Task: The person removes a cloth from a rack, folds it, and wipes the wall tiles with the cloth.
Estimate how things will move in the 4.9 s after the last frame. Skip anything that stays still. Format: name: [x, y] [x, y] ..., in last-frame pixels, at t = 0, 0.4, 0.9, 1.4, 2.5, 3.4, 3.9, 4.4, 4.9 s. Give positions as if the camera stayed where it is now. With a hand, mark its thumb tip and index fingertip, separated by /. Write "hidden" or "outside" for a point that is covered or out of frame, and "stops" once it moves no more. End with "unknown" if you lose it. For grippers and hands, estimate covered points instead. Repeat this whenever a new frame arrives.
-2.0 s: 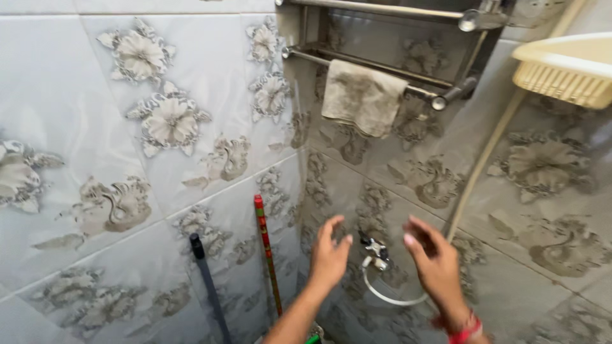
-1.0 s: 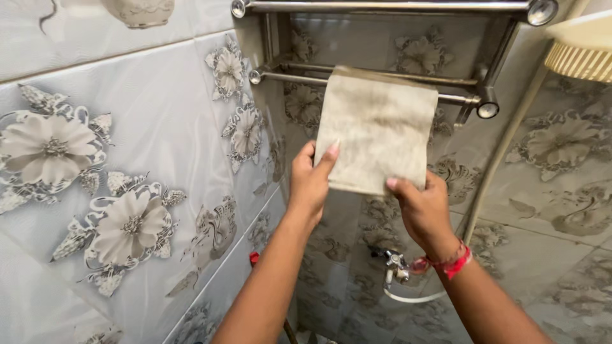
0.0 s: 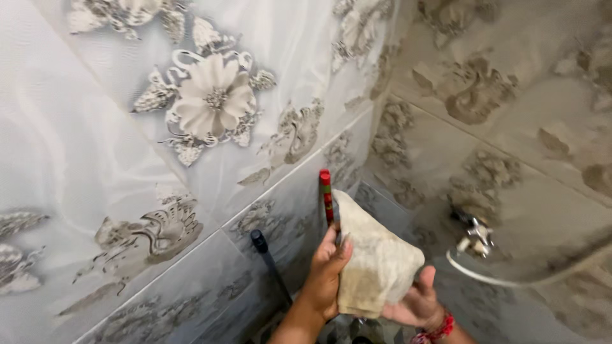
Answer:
stained beige cloth: [373, 260] [357, 236] [350, 244] [346, 235] outside outside [384, 141] outside outside
left hand: [351, 240]/[353, 219] [326, 231]/[330, 218] [315, 235]/[318, 226] [295, 254]/[295, 223] outside outside/[171, 321] [74, 256]/[48, 219] unknown
right hand: [430, 262]/[368, 255] [410, 222]/[372, 216] [365, 234]/[351, 221] [365, 223]/[344, 203] outside/[234, 337] outside [404, 179]/[373, 127] unknown

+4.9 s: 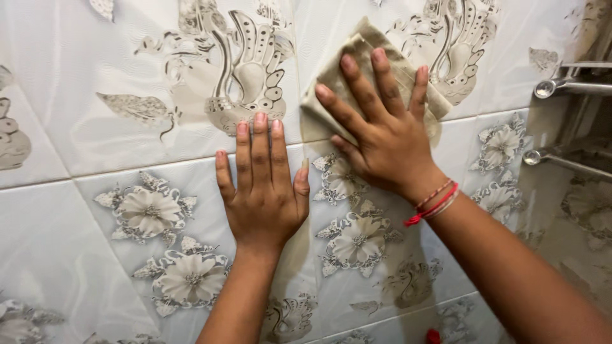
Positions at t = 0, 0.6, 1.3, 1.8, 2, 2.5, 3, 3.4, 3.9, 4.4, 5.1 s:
stained beige cloth: [375, 88] [464, 34] [377, 74] [421, 30] [373, 59] [384, 85] [415, 54] [368, 153] outside outside outside
right hand: [330, 130]/[323, 83] [456, 60]/[482, 10] [340, 123]/[321, 87] [394, 52]/outside [326, 67]/[335, 13] [347, 130]/[334, 92] [377, 70]/[399, 23] [365, 189]/[358, 148] outside/[454, 331] outside outside

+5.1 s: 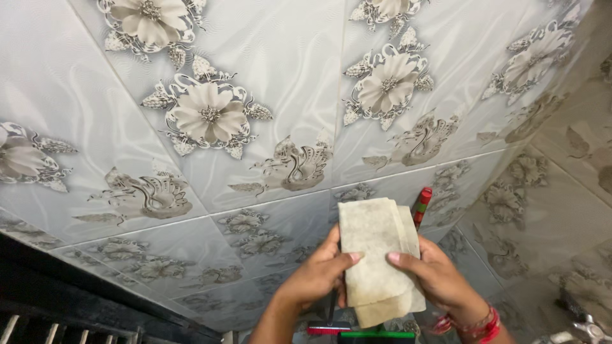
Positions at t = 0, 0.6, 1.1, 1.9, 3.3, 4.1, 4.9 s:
stained beige cloth: [381, 261] [413, 289] [382, 261] [403, 285] [557, 68] outside outside
left hand: [359, 254]/[356, 220] [366, 283]/[388, 275] [353, 235]/[360, 228] [346, 269]/[366, 274] [355, 95]/[345, 63] outside outside
right hand: [394, 250]/[381, 241] [443, 274]/[439, 288] [403, 239]/[383, 236] [427, 266]/[427, 280] [524, 101]/outside outside outside

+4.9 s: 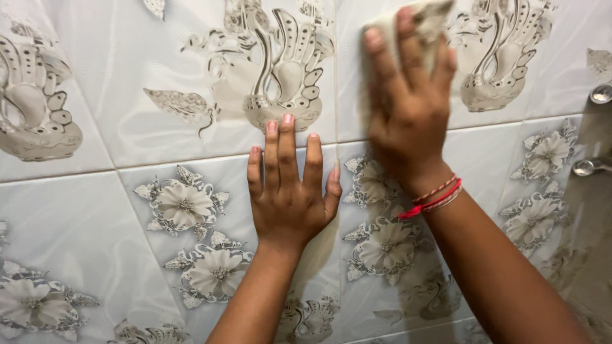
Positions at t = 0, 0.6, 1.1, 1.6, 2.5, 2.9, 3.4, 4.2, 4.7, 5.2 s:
stained beige cloth: [406, 33] [468, 34] [368, 95] [473, 46] [480, 41] [373, 104] [456, 56] [408, 38] [369, 135] [374, 60]
left hand: [331, 167]/[311, 133] [336, 167]/[311, 119] [326, 172]/[311, 117] [328, 169]/[328, 118] [324, 165]/[325, 117] [322, 167]/[324, 119] [319, 168]/[321, 120] [317, 174]/[313, 121] stops
right hand: [388, 72]/[386, 29] [441, 71]/[432, 33] [358, 131]/[341, 103] [434, 86]/[433, 49] [440, 75]/[441, 39] [372, 142]/[346, 113] [426, 83]/[420, 50] [388, 81]/[372, 50] [360, 165]/[344, 142] [362, 99]/[340, 70]

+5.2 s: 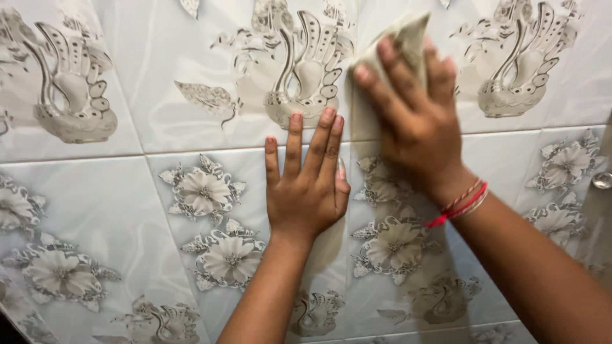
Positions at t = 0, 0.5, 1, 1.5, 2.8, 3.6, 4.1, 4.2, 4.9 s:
stained beige cloth: [396, 59] [402, 80] [394, 80] [414, 10] [404, 138] [431, 102] [450, 48] [450, 12] [443, 94]
left hand: [336, 168]/[335, 118] [337, 165]/[336, 115] [337, 166]/[336, 117] [335, 164]/[334, 114] [347, 162]/[335, 115] [374, 152]/[365, 101] stops
right hand: [382, 98]/[361, 68] [379, 120]/[363, 100] [386, 116]/[367, 89] [399, 49]/[389, 21] [389, 165]/[378, 140] [418, 137]/[402, 110] [422, 79]/[417, 46] [442, 52]/[426, 15] [422, 121]/[411, 99]

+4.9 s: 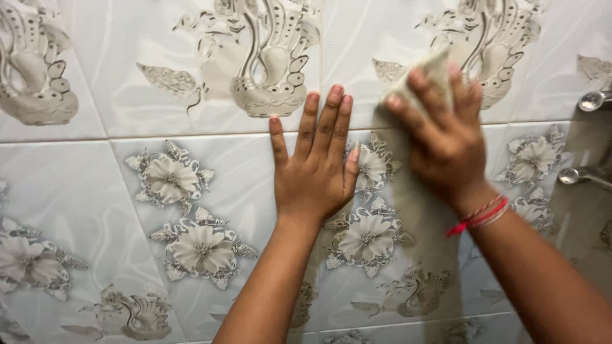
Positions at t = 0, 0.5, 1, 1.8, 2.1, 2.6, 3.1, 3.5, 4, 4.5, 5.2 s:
stained beige cloth: [423, 88] [428, 65] [449, 33] [454, 30] [439, 73] [454, 39] [437, 113] [470, 18] [439, 102] [459, 50] [463, 44]
right hand: [402, 115]/[392, 93] [406, 102]/[397, 71] [431, 74]/[415, 43] [445, 63]/[429, 33] [410, 105]/[404, 77] [441, 68]/[425, 40] [413, 145]/[411, 119] [446, 54]/[439, 23] [427, 132]/[413, 107] [438, 83]/[425, 51] [431, 87]/[426, 55]

